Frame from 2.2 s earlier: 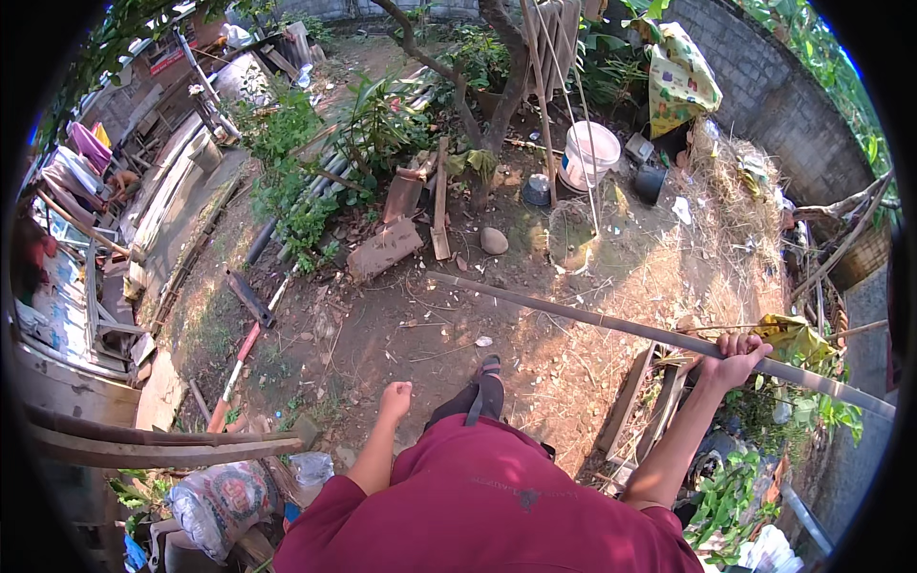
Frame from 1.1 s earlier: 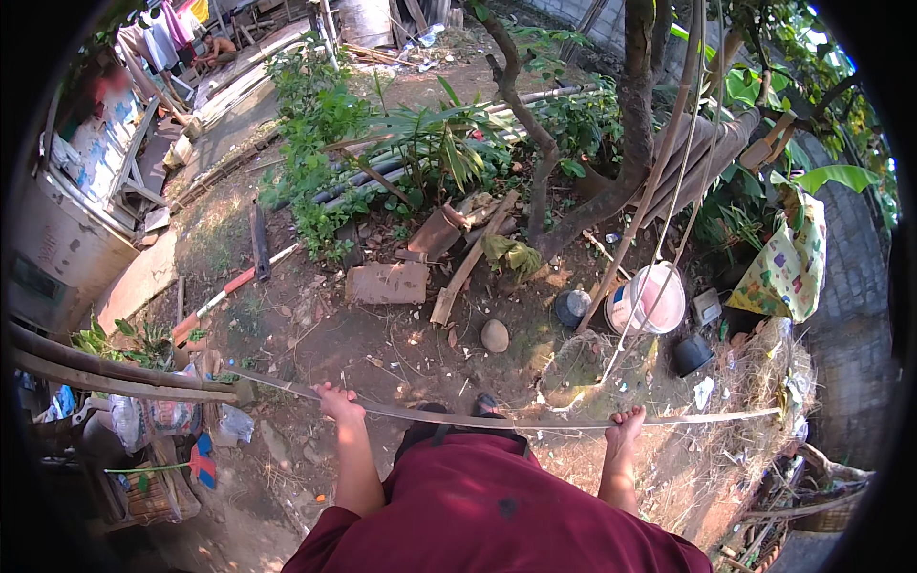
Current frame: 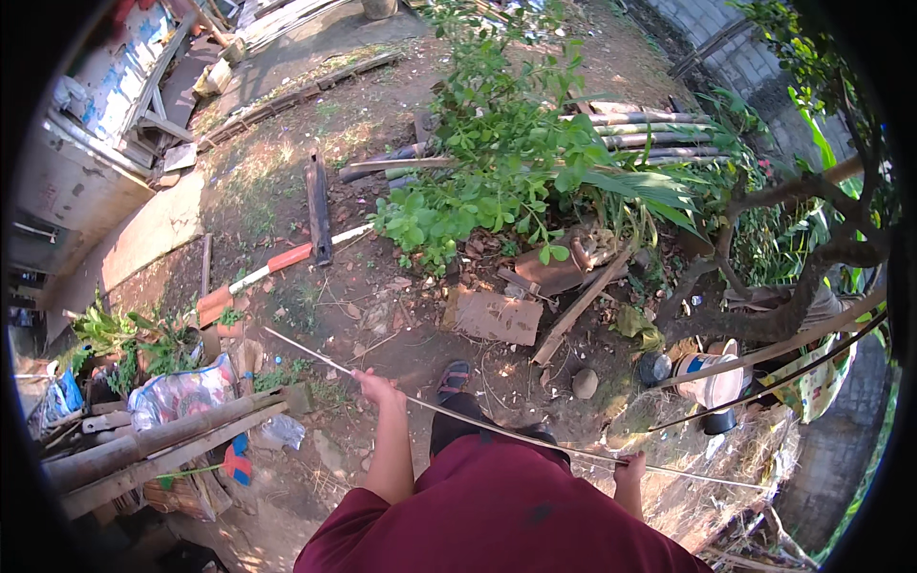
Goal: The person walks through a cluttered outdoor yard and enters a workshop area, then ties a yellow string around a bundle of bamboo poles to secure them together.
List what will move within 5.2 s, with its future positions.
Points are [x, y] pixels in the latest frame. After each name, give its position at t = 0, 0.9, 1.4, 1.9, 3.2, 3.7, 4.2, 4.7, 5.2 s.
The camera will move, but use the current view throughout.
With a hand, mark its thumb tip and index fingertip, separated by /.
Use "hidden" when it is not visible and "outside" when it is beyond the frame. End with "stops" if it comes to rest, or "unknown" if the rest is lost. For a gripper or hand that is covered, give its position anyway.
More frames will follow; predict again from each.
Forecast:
long split bamboo strip: [509, 433] [508, 433] [504, 433] [503, 427] [515, 433] [466, 426] [443, 423] [439, 417] [445, 408]
left hand: [352, 372]/[373, 371] [331, 376]/[350, 371] [336, 349]/[353, 349] [328, 340]/[350, 341] [274, 300]/[290, 307] [270, 323]/[283, 330] [271, 367]/[282, 370] [253, 372]/[274, 366] [262, 345]/[277, 348]
right hand: [643, 449]/[638, 449] [637, 435]/[628, 436] [624, 459]/[615, 458] [637, 462]/[621, 459] [721, 463]/[710, 467] [697, 465]/[688, 471] [720, 420]/[711, 423] [718, 406]/[708, 411] [706, 417]/[700, 419]

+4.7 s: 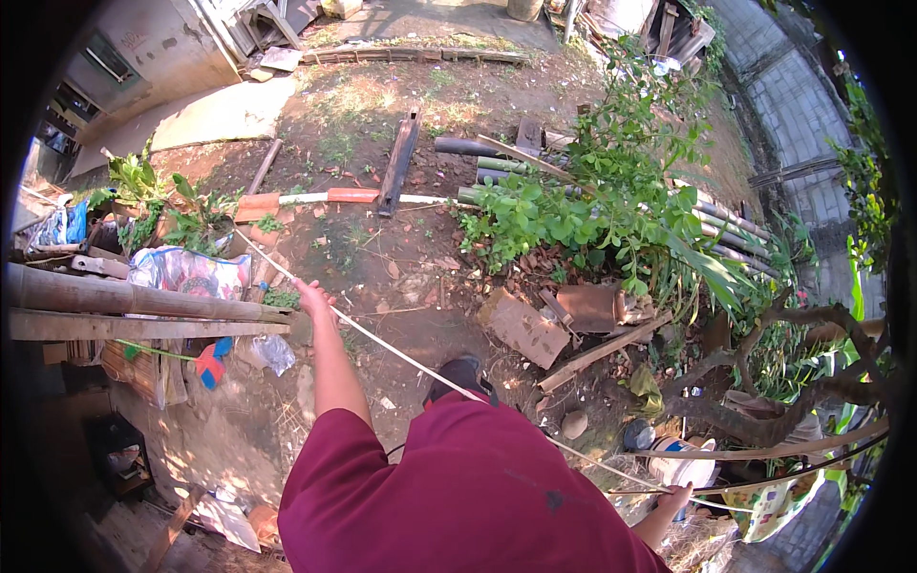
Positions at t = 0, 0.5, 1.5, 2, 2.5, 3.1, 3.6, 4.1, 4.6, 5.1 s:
long split bamboo strip: [466, 394] [473, 389] [475, 390] [485, 398] [507, 430] [505, 438] [505, 447] [506, 444] [478, 403] [479, 404]
left hand: [297, 279]/[319, 282] [320, 257]/[333, 267] [354, 235]/[370, 240] [376, 254]/[385, 261] [395, 301]/[401, 311] [398, 273]/[399, 284] [408, 280]/[410, 292] [380, 298]/[386, 311] [364, 280]/[373, 292] [360, 273]/[366, 286]
right hand: [693, 484]/[684, 486] [677, 492]/[672, 491] [628, 535]/[619, 537] [648, 543]/[638, 540] [659, 548]/[652, 549] [617, 555]/[609, 556] outside/[609, 572] [648, 550]/[638, 553] [652, 517]/[644, 517] [642, 524]/[634, 523]

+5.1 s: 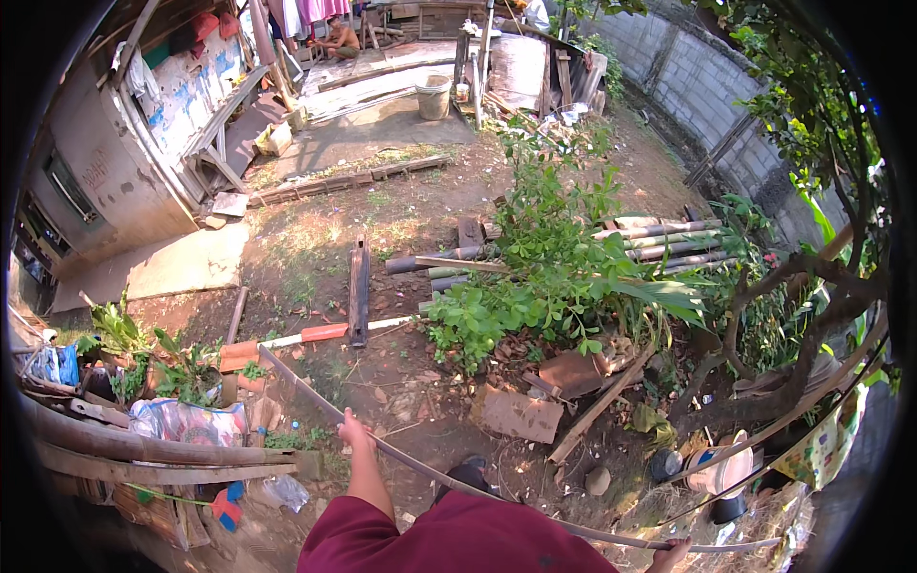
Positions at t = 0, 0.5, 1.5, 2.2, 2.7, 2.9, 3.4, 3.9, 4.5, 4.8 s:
long split bamboo strip: [487, 496] [508, 516] [454, 506] [381, 478] [352, 409] [334, 386] [330, 359] [331, 368] [336, 393] [371, 456]
left hand: [345, 408]/[354, 419] [361, 388]/[365, 398] [334, 393]/[340, 400] [280, 335]/[296, 349] [271, 308]/[275, 316] [253, 303]/[258, 309] [270, 273]/[274, 281] [274, 274]/[278, 283] [268, 282]/[273, 291] [285, 320]/[285, 321]
right hand: [692, 537]/[684, 541] outside outside outside [554, 529]/[550, 529] [539, 482]/[537, 482] [511, 485]/[505, 485] [509, 512]/[504, 512] [507, 526]/[506, 526] [523, 563]/[515, 555]

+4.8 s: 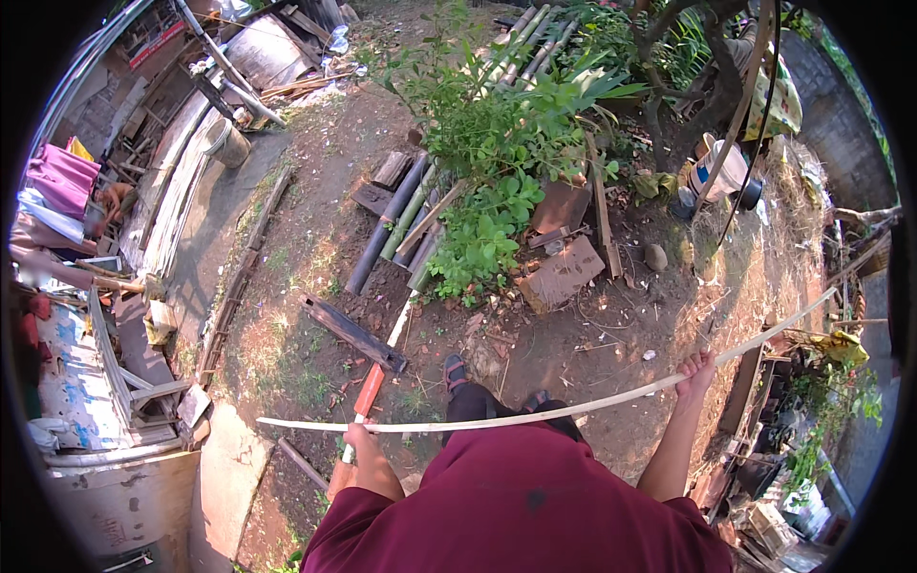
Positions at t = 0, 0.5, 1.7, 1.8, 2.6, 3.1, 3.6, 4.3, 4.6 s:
long split bamboo strip: [552, 414] [674, 423] [805, 440] [807, 439] [832, 416] [851, 384] [868, 330] [861, 321] [846, 301]
left hand: [349, 425]/[350, 425] [454, 383]/[457, 382] [554, 295]/[553, 305] [559, 290]/[558, 299] [700, 275]/[694, 279] [736, 257]/[730, 261] [831, 281]/[838, 273] [836, 262]/[835, 258] [841, 256]/[842, 252]
right hand: [712, 345]/[703, 346] [819, 414]/[823, 393] [852, 471]/[851, 465] [850, 475]/[849, 468] [844, 475]/[845, 460] [867, 430]/[863, 421] unknown

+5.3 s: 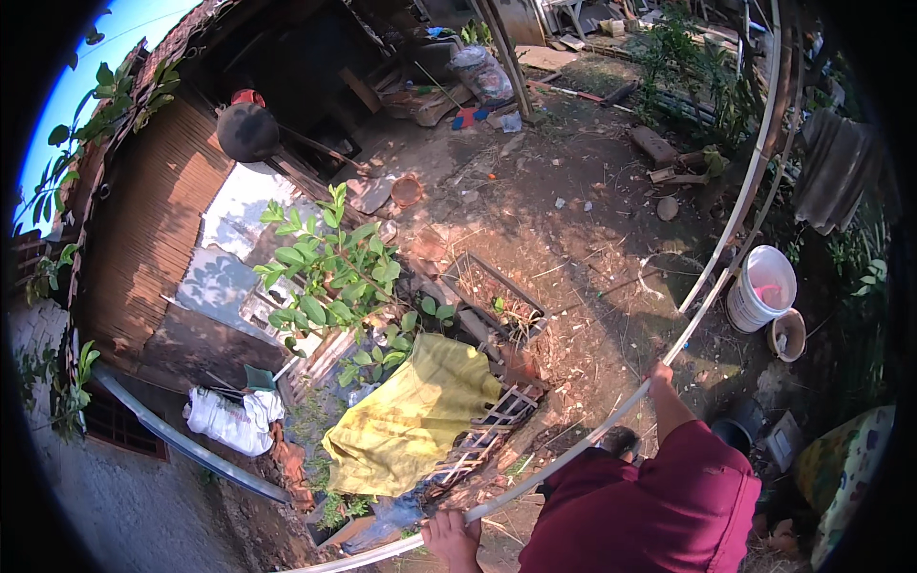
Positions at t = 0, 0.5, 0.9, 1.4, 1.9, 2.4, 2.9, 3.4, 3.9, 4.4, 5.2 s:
long split bamboo strip: [609, 423] [558, 460] [460, 560] outside [359, 572] [321, 564] outside outside [265, 566] [211, 510] [177, 448]
left hand: [472, 514]/[458, 517] [416, 539]/[399, 530] outside/[412, 559] outside outside outside outside outside outside outside [210, 513]/[212, 513]
right hand: [659, 360]/[653, 366] [619, 391]/[616, 400] [598, 451]/[618, 429] outside/[456, 569] outside [344, 569]/[353, 565] outside outside [275, 570]/[276, 566] [216, 520]/[221, 520] [178, 456]/[183, 458]

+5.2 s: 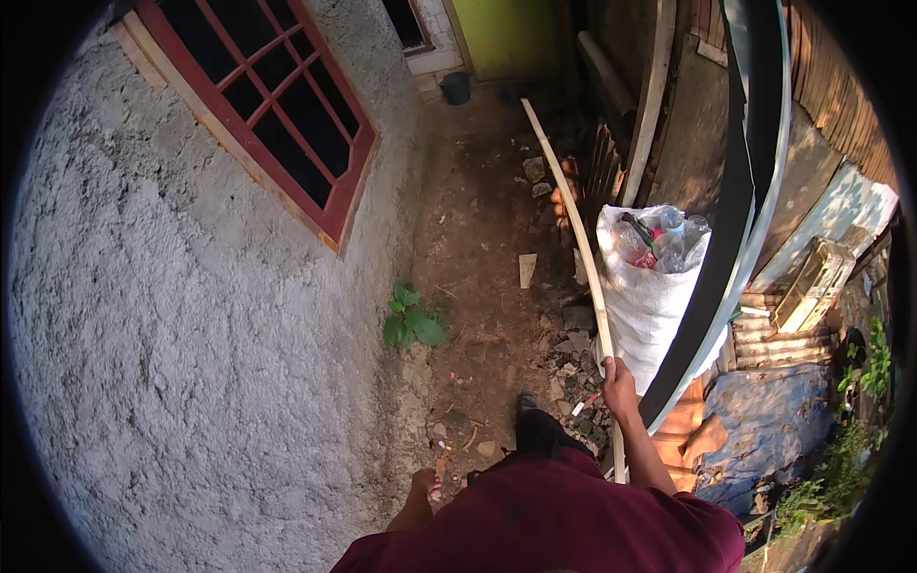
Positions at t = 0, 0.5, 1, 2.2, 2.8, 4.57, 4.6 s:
long split bamboo strip: [605, 329] [534, 138] [502, 15] outside [392, 6] [278, 57] [275, 58]
left hand: [429, 469]/[431, 470] [416, 341]/[411, 345] [423, 167]/[424, 175] [424, 94]/[426, 99] [445, 95]/[446, 98] [259, 91]/[262, 90] [257, 91]/[260, 90]
right hand: [609, 362]/[604, 371] [541, 163]/[541, 170] [493, 37]/[497, 40] [427, 2]/[425, 4] [394, 14]/[392, 15] [283, 38]/[280, 42] [281, 39]/[278, 43]

